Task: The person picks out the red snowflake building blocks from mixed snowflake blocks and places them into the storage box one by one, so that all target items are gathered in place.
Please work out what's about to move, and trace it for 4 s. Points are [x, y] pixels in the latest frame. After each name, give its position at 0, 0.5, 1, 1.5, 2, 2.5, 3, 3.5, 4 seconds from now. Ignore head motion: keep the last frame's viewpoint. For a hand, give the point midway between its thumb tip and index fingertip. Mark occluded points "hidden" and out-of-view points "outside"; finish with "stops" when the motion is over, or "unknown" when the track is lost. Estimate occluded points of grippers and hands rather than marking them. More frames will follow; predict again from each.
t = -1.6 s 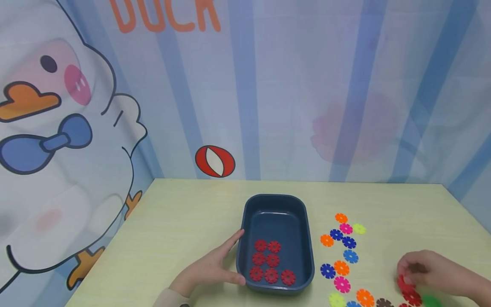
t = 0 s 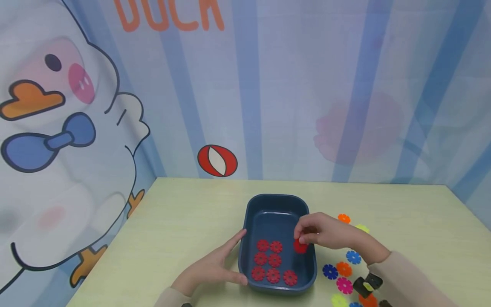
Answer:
red snowflake block: [301, 246] [289, 249] [289, 254] [290, 257] stops
right hand: [293, 235] [283, 237] [284, 242] [283, 244] [282, 244] [288, 235] [327, 248] [365, 266] [387, 281]

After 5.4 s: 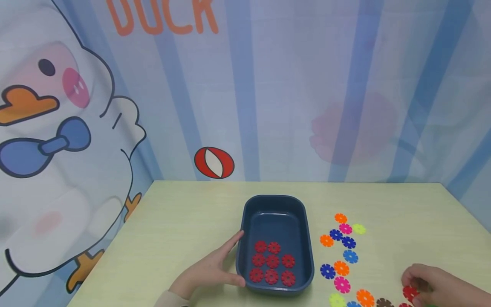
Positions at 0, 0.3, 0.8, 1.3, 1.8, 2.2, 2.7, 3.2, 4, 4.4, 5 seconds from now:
red snowflake block: [411, 293] [410, 290] [409, 286] [382, 261] [347, 240] [320, 231] [297, 228] [285, 236] [286, 244] stops
right hand: [392, 283] [393, 282] [391, 271] [367, 250] [334, 231] [311, 223] [289, 219] [279, 225] [279, 232] [280, 233] [280, 227]

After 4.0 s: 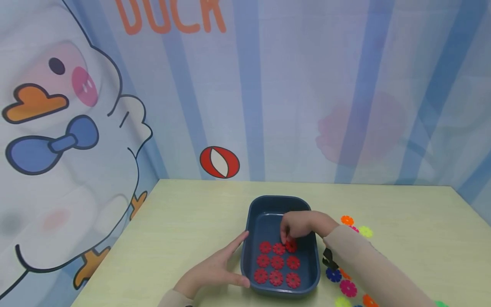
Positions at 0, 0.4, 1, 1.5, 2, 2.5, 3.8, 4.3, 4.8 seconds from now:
right hand: [284, 233] [285, 234] [285, 229] [310, 238] [354, 257] [378, 279] unknown

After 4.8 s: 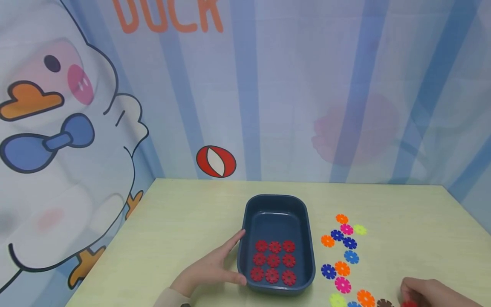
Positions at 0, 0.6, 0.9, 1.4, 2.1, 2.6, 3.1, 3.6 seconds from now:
red snowflake block: [409, 304] [382, 267] [359, 244] [320, 222] [282, 220] [273, 226] [273, 232] hidden
right hand: [392, 298] [368, 260] [348, 240] [313, 218] [278, 214] [268, 219] [269, 224] unknown

